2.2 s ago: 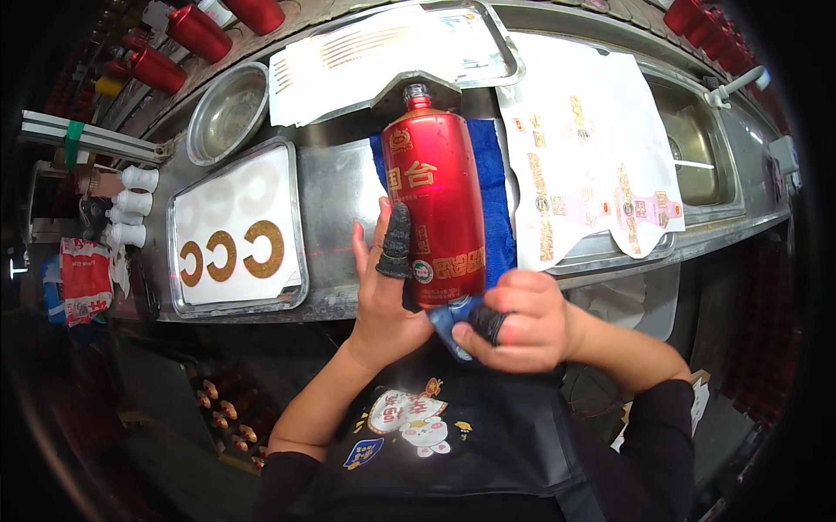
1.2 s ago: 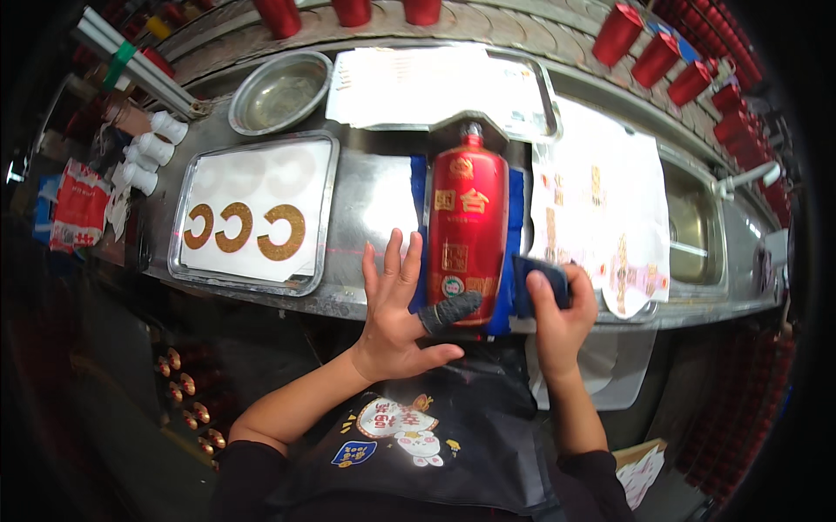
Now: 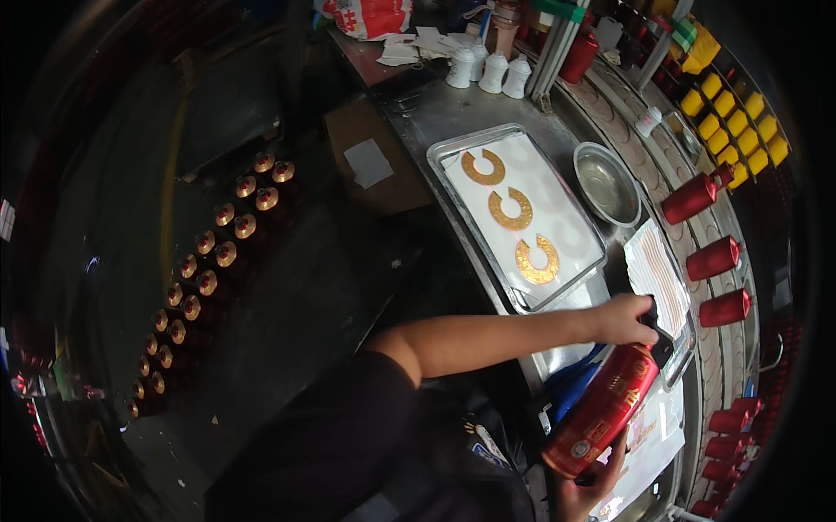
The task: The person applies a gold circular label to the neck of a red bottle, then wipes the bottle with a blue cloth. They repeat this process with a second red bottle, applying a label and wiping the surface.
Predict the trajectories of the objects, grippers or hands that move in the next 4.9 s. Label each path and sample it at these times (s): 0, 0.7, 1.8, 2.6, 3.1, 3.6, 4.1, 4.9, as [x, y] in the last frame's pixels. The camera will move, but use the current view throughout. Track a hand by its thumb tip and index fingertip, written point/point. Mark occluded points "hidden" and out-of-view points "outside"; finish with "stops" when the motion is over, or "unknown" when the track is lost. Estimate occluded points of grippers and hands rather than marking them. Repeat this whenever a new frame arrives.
red bottle with gold lettering: [604, 407] [194, 391] [169, 402] hidden hidden hidden hidden hidden
plain red bottle: hidden hidden hidden [619, 102] [619, 102] [619, 102] [619, 102] [684, 205]
dark blue scraper: hidden hidden hidden [628, 466] [634, 443] [632, 426] [631, 406] [626, 392]
left hand: [653, 338]/[645, 329] [179, 389]/[177, 395] [153, 389]/[152, 395] [696, 166]/[684, 159] [716, 191]/[703, 182] [698, 159]/[682, 148] [712, 192]/[702, 178] [709, 188]/[698, 180]
right hand: [559, 457]/[628, 425] [547, 312]/[539, 266] [594, 347]/[604, 315] [623, 455]/[646, 441] [626, 436]/[642, 425] [624, 418]/[642, 406] [623, 397]/[640, 385] [618, 382]/[634, 371]

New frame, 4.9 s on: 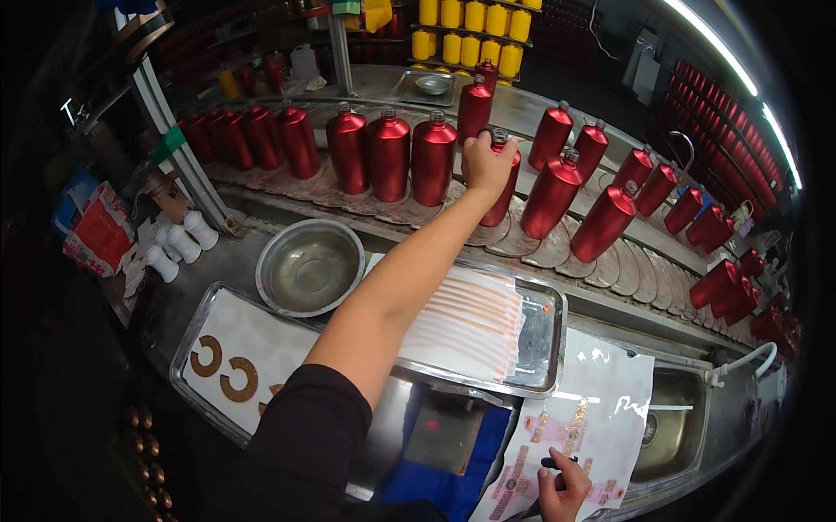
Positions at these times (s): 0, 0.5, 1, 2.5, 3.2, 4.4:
plain red bottle: [498, 185] [384, 246] [339, 325] [320, 369] stops
gold C-shaped label: [238, 380] [238, 380] [238, 380] [238, 380] [218, 277] [274, 393]
dark blue scraper: [558, 475] [496, 439] [403, 392] [426, 457] [425, 455] [191, 415]
left hand: [514, 142]/[493, 145] [334, 183]/[359, 185] [276, 230]/[305, 242] [217, 309]/[197, 289] [195, 267]/[189, 260] [171, 329]/[184, 287]
right hand: [541, 471]/[554, 448] [474, 418]/[500, 373] [333, 412]/[401, 316] [414, 444]/[447, 392] [411, 440]/[442, 393] [207, 365]/[224, 327]

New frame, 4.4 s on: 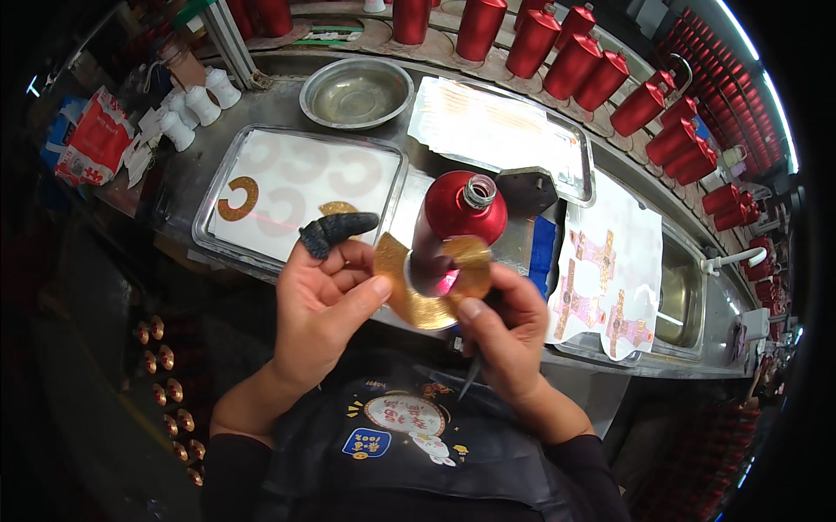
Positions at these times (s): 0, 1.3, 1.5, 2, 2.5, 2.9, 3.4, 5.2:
plain red bottle: [457, 222] [464, 219] [469, 217] [476, 215] [470, 227] [474, 226] [478, 232] [503, 276]
gold C-shaped label: [431, 287] [479, 225] [485, 226] [494, 221] [491, 230] [491, 228] [486, 231] [548, 304]
dark blue scraper: [473, 365] [514, 276] [519, 276] [523, 274] [521, 281] [522, 285] [527, 282] hidden
left hand: [382, 282]/[365, 220] [458, 243]/[442, 181] [468, 240]/[448, 181] [472, 234]/[453, 179] [478, 262]/[451, 201] [466, 259]/[454, 223] [503, 287]/[491, 260] [483, 264]/[496, 225]
right hand: [464, 309]/[465, 261] [500, 231]/[523, 166] [504, 231]/[522, 166] [511, 225]/[529, 164] [508, 231]/[530, 168] [507, 228]/[531, 165] [514, 214]/[526, 160] [511, 295]/[556, 220]

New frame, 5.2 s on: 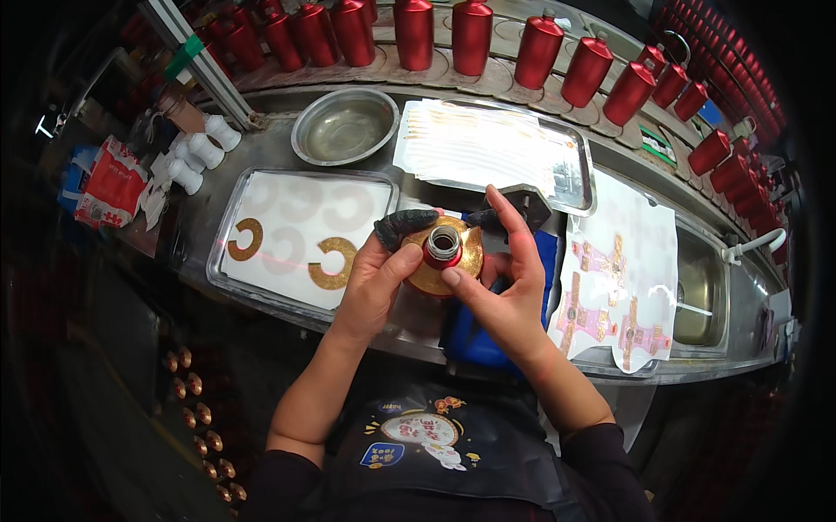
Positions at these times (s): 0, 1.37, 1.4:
left hand: [411, 248]/[427, 212] [439, 282]/[433, 227] [441, 282]/[434, 228]
right hand: [448, 277]/[487, 198] [462, 286]/[481, 226] [464, 285]/[478, 229]

